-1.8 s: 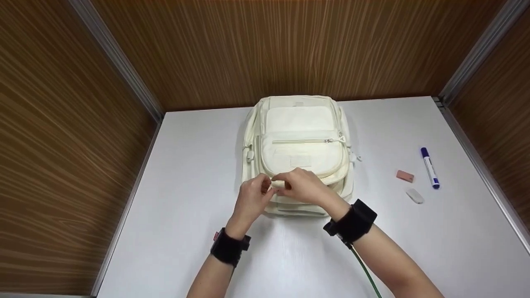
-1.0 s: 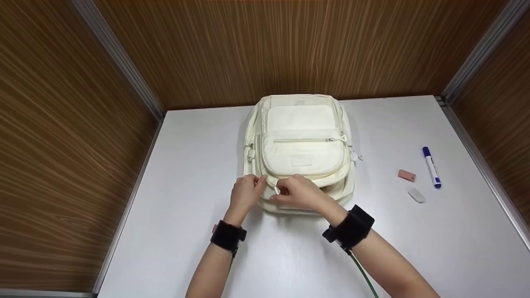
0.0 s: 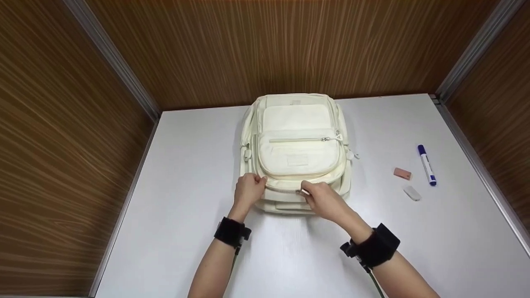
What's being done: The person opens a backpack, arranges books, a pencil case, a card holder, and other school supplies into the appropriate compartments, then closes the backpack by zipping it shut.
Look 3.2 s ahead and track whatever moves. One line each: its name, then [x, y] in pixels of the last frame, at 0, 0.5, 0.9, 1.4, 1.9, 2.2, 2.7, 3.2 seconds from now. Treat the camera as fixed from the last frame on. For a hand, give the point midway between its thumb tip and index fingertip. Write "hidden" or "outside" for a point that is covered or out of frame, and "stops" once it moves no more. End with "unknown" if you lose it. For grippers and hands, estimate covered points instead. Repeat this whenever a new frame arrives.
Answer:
left hand: [269, 180] [269, 180] [271, 178] [314, 186] [312, 186] stops
right hand: [306, 193] [332, 190] [336, 188] [336, 189] [351, 183] [355, 174] [355, 159] [353, 143]

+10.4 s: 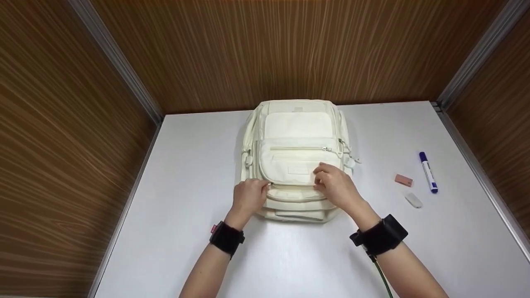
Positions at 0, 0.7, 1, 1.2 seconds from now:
left hand: [273, 182] [261, 173] [259, 167] [258, 163]

